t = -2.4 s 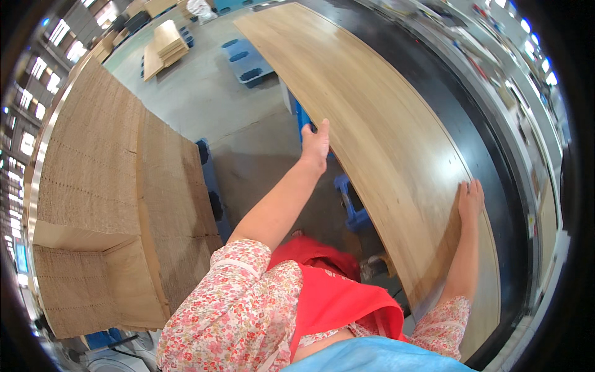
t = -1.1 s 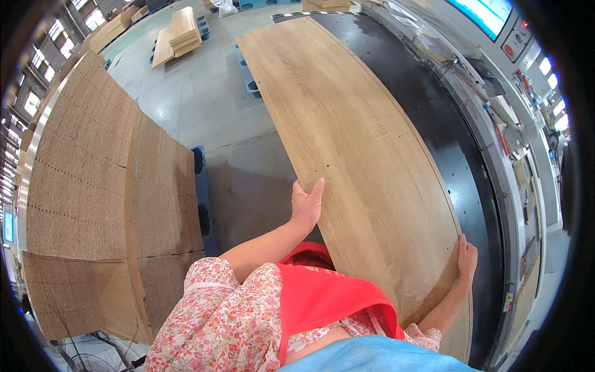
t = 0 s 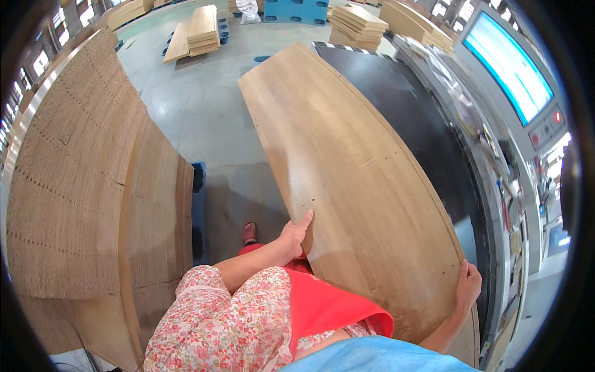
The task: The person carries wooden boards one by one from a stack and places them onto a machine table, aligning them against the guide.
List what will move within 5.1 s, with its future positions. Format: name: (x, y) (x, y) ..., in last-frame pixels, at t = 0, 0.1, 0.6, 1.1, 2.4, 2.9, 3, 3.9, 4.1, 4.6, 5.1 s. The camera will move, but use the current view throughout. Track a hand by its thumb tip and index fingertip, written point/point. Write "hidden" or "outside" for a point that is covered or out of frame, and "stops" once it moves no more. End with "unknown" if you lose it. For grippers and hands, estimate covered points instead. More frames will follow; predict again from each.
long light wooden board: (377, 214) (362, 197) (311, 108) (287, 61) (196, 26) (177, 26) (174, 26) (156, 28) (157, 27) (158, 24) (160, 22)
left hand: (312, 210)/(312, 215) (299, 195)/(300, 202) (260, 123)/(265, 136) (246, 77)/(252, 89) (178, 44)/(183, 49) (160, 44)/(164, 47) (159, 43)/(163, 46) (142, 44)/(145, 46) (143, 42)/(146, 45) (144, 38)/(145, 41) (149, 33)/(149, 37)
right hand: (465, 263)/(464, 270) (461, 241)/(460, 249) (411, 117)/(418, 130) (364, 51)/(372, 59) (234, 1)/(238, 3) (207, 2)/(211, 4) (203, 3)/(208, 4) (174, 7)/(178, 8) (175, 8)/(179, 9) (174, 8)/(176, 9) (170, 10)/(172, 12)

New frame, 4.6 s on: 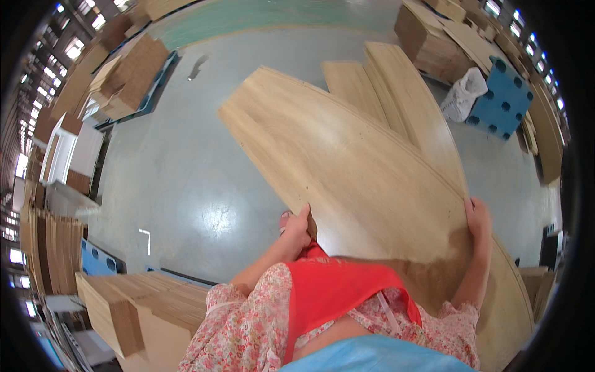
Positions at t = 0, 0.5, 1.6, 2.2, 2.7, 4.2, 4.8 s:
long light wooden board: (374, 186) (370, 161) (375, 123) (356, 159) (361, 164) (353, 153) (337, 110)
left hand: (306, 202)/(308, 208) (306, 158)/(308, 170) (334, 108)/(334, 118) (319, 120)/(318, 131) (334, 141)/(344, 126) (338, 146)/(346, 130) (309, 107)/(299, 104)
right hand: (469, 200)/(471, 206) (453, 195)/(455, 206) (429, 164)/(429, 177) (393, 176)/(391, 186) (367, 203)/(375, 211) (359, 235)/(361, 247) (361, 112)/(368, 110)

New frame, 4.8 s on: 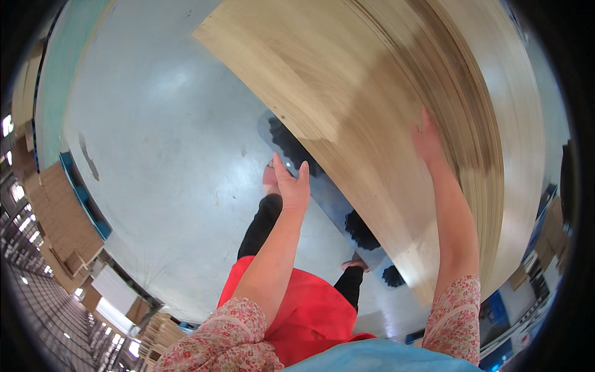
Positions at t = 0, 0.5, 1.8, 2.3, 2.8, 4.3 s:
long light wooden board: (358, 116) (376, 98) (375, 100) (361, 120) (370, 158) (436, 254)
left hand: (305, 164)/(278, 154) (296, 103)/(277, 99) (293, 97)/(276, 99) (301, 108)/(265, 100) (291, 106)/(281, 100) (370, 301)/(372, 287)
right hand: (414, 123)/(424, 106) (398, 45)/(412, 40) (398, 40)/(407, 44) (377, 61)/(392, 48) (390, 200)/(406, 197) (379, 334)/(377, 327)

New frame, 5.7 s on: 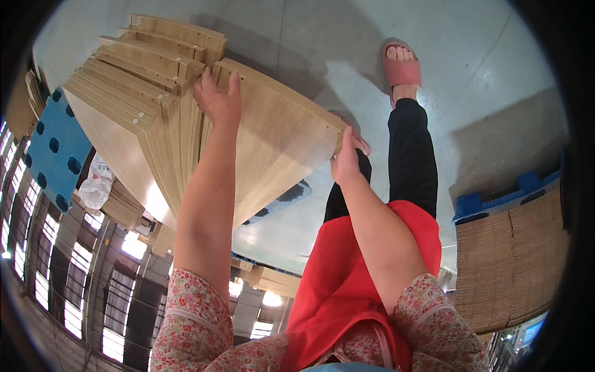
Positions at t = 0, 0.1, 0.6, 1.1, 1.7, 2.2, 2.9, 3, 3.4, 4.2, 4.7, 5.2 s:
long light wooden board: (260, 158) (260, 159) (255, 156) (255, 156) (259, 158) (237, 200) stops
long light wooden board: (125, 163) (125, 163) (125, 163) (125, 163) (125, 163) (125, 163) (125, 163) (125, 163) (132, 193) (133, 189) (143, 192) (153, 166)
left hand: (236, 74)/(207, 68) (235, 73)/(208, 63) (231, 64)/(218, 62) (228, 65)/(219, 57) (232, 64)/(222, 54) (136, 129)/(117, 140) (189, 106)/(147, 112) (192, 108)/(151, 112) (190, 100)/(159, 98) (163, 90)/(157, 100) (204, 131)/(225, 153) (235, 101)/(264, 94)
right hand: (352, 128)/(342, 126) (353, 124)/(340, 123) (350, 126)/(338, 122) (349, 127)/(339, 122) (348, 125)/(340, 118) (374, 117)/(373, 115) (153, 0)/outside (121, 37)/(108, 33) (106, 83)/(99, 82) (107, 82)/(103, 82) (120, 73)/(113, 73) outside

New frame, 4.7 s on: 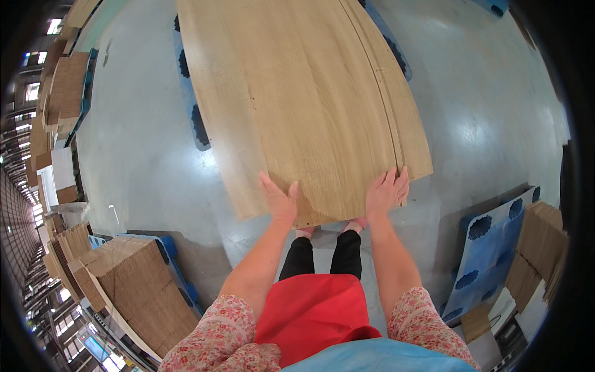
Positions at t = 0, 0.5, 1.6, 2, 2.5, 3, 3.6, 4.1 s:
long light wooden board: (307, 70) (315, 103) (373, 201) (377, 205) (358, 179) (331, 183) (314, 197) (304, 206)
left hand: (295, 183)/(272, 172) (294, 207)/(288, 212) (295, 192)/(305, 196) (292, 187)/(301, 189) (300, 210)/(307, 209) (267, 184)/(282, 187) (277, 236)/(291, 239) (288, 258)/(302, 258)
right hand: (384, 174)/(394, 168) (354, 240)/(348, 238) (393, 322)/(387, 324) (409, 279)/(420, 277) (426, 224)/(420, 230) (418, 263)/(415, 266) (408, 244)/(408, 252) (409, 257)/(410, 264)

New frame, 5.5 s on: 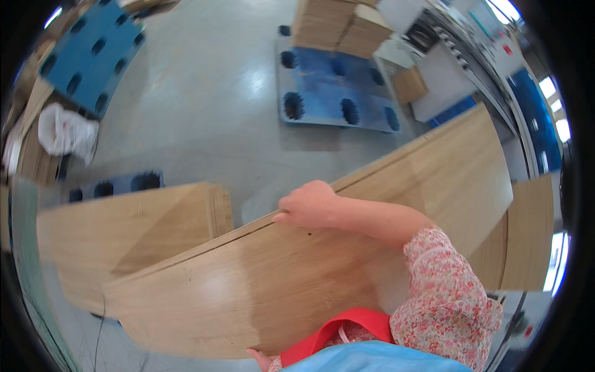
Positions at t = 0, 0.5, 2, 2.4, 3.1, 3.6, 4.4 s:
long light wooden board: (284, 284) (293, 225) (409, 154) (456, 142) (472, 125) (469, 120) (441, 124)
right hand: (280, 215)/(299, 212) (273, 159)/(294, 161) (418, 106)/(421, 114) (464, 109)/(463, 114) (482, 105)/(481, 110) (477, 98)/(475, 101) (482, 118)/(480, 113)

